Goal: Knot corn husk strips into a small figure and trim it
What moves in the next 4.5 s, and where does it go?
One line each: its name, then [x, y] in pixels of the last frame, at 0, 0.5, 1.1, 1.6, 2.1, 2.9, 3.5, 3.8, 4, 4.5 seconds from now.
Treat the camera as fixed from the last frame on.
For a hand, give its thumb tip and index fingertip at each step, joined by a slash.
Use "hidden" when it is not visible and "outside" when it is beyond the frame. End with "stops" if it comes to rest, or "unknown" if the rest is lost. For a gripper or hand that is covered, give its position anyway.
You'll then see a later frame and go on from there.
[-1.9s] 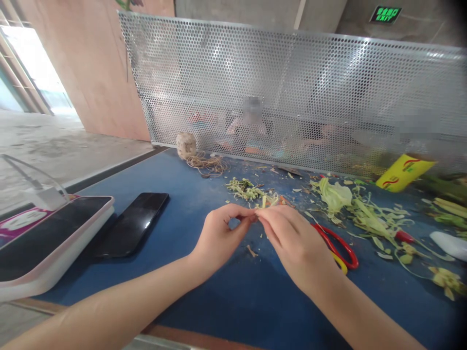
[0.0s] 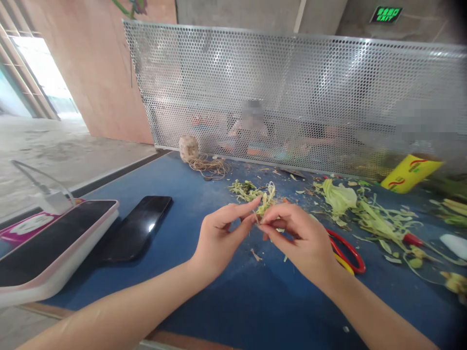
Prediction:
knotted corn husk figure: [261, 211] [262, 210] [262, 214] [257, 216] [259, 215] [260, 219] stops
left hand: [255, 222]/[263, 206] [252, 219]/[260, 215] [257, 220]/[261, 215] [260, 218]/[259, 209] [259, 217]/[257, 197] [264, 222]/[259, 223] [265, 222]/[257, 220] [265, 226]/[260, 225] [261, 222]/[259, 222] [262, 221]/[257, 213]
right hand: [267, 228]/[266, 225] [277, 224]/[270, 218] [271, 223]/[268, 225] [263, 233]/[259, 219] [270, 226]/[262, 223] [267, 223]/[259, 222] [271, 222]/[264, 227] [272, 227]/[257, 216] [265, 233]/[250, 212] [271, 220]/[258, 212]

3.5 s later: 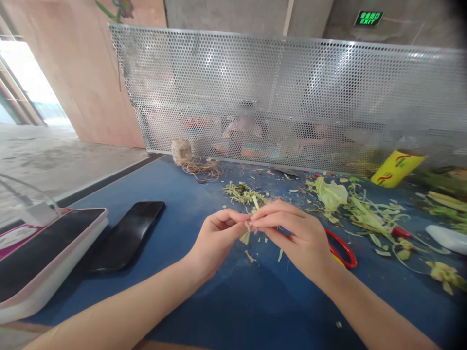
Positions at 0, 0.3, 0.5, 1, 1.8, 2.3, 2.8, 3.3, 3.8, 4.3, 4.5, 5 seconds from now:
knotted corn husk figure: [250, 222] [252, 222] [249, 224] [250, 221] [253, 224] [254, 222] [254, 220] [257, 220] [260, 220] stops
left hand: [255, 224]/[248, 222] [256, 227]/[251, 227] [252, 224]/[250, 224] [253, 223]/[248, 215] [260, 228]/[254, 232] [258, 230]/[251, 232] [258, 228]/[250, 231] [261, 230]/[252, 226] [260, 232]/[261, 216] [260, 237]/[253, 213] [259, 238]/[255, 223] [260, 239]/[266, 217]
right hand: [261, 224]/[254, 229] [262, 228]/[246, 219] [256, 235]/[240, 215] [261, 221]/[248, 215] [260, 230]/[257, 238] [259, 229]/[255, 235] [265, 227]/[255, 225] [268, 225]/[268, 232] [266, 227]/[271, 246] [267, 236]/[269, 247] [267, 238]/[265, 244] [269, 229]/[266, 235]

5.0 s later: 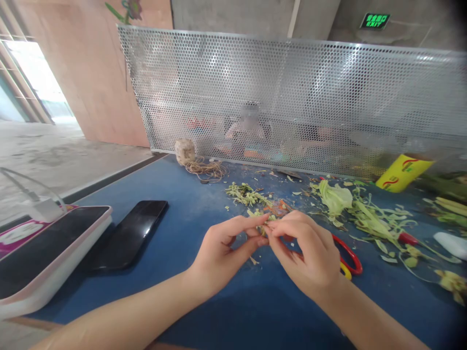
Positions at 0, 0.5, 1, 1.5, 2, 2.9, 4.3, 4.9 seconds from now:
knotted corn husk figure: [265, 225] [264, 222] [265, 221] [264, 220] [263, 218] [263, 244] [273, 229] [274, 242]
left hand: [265, 241]/[271, 219] [263, 240]/[271, 213] [260, 235]/[271, 210] [259, 236]/[268, 208] [254, 234]/[266, 233] [263, 244]/[267, 251] [253, 242]/[273, 246] [260, 266]/[287, 273]
right hand: [274, 232]/[272, 238] [271, 223]/[273, 216] [271, 225]/[266, 228] [266, 217]/[260, 217] [270, 217]/[272, 219] [265, 233]/[268, 238] [278, 211]/[278, 218] [273, 221]/[275, 229]

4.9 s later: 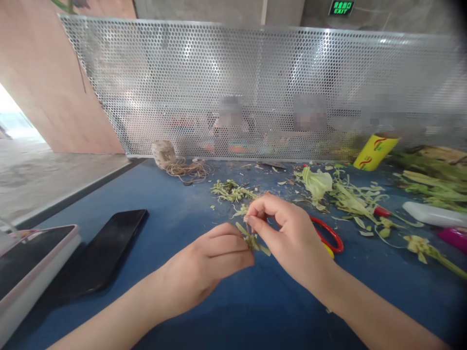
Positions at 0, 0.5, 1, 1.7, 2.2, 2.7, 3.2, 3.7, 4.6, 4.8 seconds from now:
knotted corn husk figure: [252, 240] [240, 220] [239, 236] [233, 229] [233, 229] [232, 224] [231, 226] [230, 228] [238, 226] [240, 227]
left hand: [239, 267]/[266, 270] [219, 219]/[228, 222] [228, 228]/[228, 235] [215, 211]/[216, 204] [231, 233]/[217, 187] [224, 219]/[212, 184] [225, 218]/[221, 194] [227, 219]/[224, 196] [220, 226]/[235, 215] [224, 235]/[236, 228]
right hand: [251, 217]/[252, 226] [252, 218]/[250, 223] [245, 218]/[243, 221] [231, 241]/[230, 237] [230, 239]/[236, 242] [231, 233]/[230, 233] [231, 234]/[229, 231] [238, 226]/[235, 237] [233, 230]/[236, 233] [235, 228]/[239, 234]

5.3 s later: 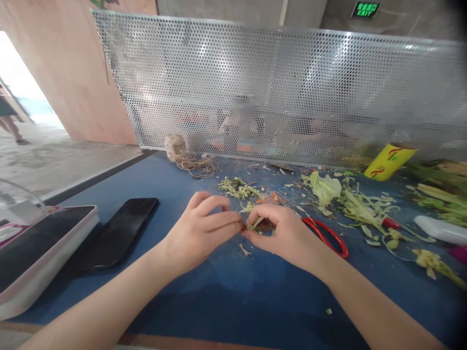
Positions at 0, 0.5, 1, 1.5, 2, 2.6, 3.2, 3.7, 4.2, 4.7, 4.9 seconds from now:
knotted corn husk figure: [252, 226] [253, 227] [254, 232] [249, 218] [247, 218] [247, 222] [244, 222] [248, 228] [249, 241] [255, 264] [250, 251]
left hand: [235, 227]/[243, 232] [238, 227]/[242, 233] [244, 235]/[240, 249] [229, 207]/[232, 215] [245, 226]/[240, 239] [245, 230]/[230, 246] [245, 216]/[237, 234] [239, 226]/[240, 232] [234, 233]/[245, 236] [243, 257]/[255, 259] [240, 248]/[249, 252]
right hand: [247, 235]/[249, 235] [250, 235]/[250, 234] [250, 242]/[252, 244] [249, 221]/[250, 227] [253, 212]/[251, 224] [256, 208]/[249, 219] [252, 212]/[250, 222] [249, 215]/[249, 222] [249, 228]/[250, 237] [250, 254]/[251, 259] [247, 246]/[251, 251]

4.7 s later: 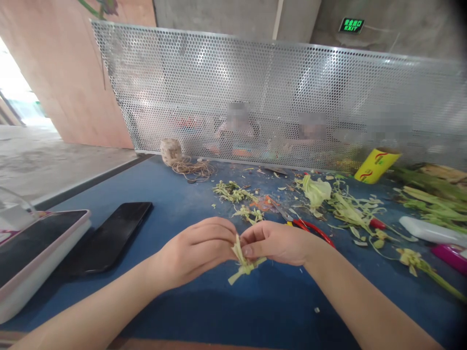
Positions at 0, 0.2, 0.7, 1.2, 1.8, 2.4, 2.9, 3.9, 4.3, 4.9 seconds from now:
knotted corn husk figure: [244, 263] [240, 252] [235, 248] [234, 262] [232, 247] [231, 241] [232, 240] [235, 242] [234, 232] [233, 223]
left hand: [232, 258]/[244, 259] [230, 249]/[239, 253] [234, 239]/[233, 244] [242, 256]/[232, 266] [236, 231]/[229, 230] [231, 241]/[235, 210] [227, 236]/[238, 203] [226, 240]/[232, 239] [228, 232]/[230, 213] [229, 235]/[236, 207]
right hand: [238, 254]/[240, 260] [237, 247]/[242, 252] [240, 241]/[243, 242] [233, 265]/[235, 262] [237, 250]/[234, 255] [235, 238]/[233, 243] [236, 240]/[234, 246] [235, 231]/[239, 241] [240, 230]/[234, 239] [238, 226]/[235, 230]

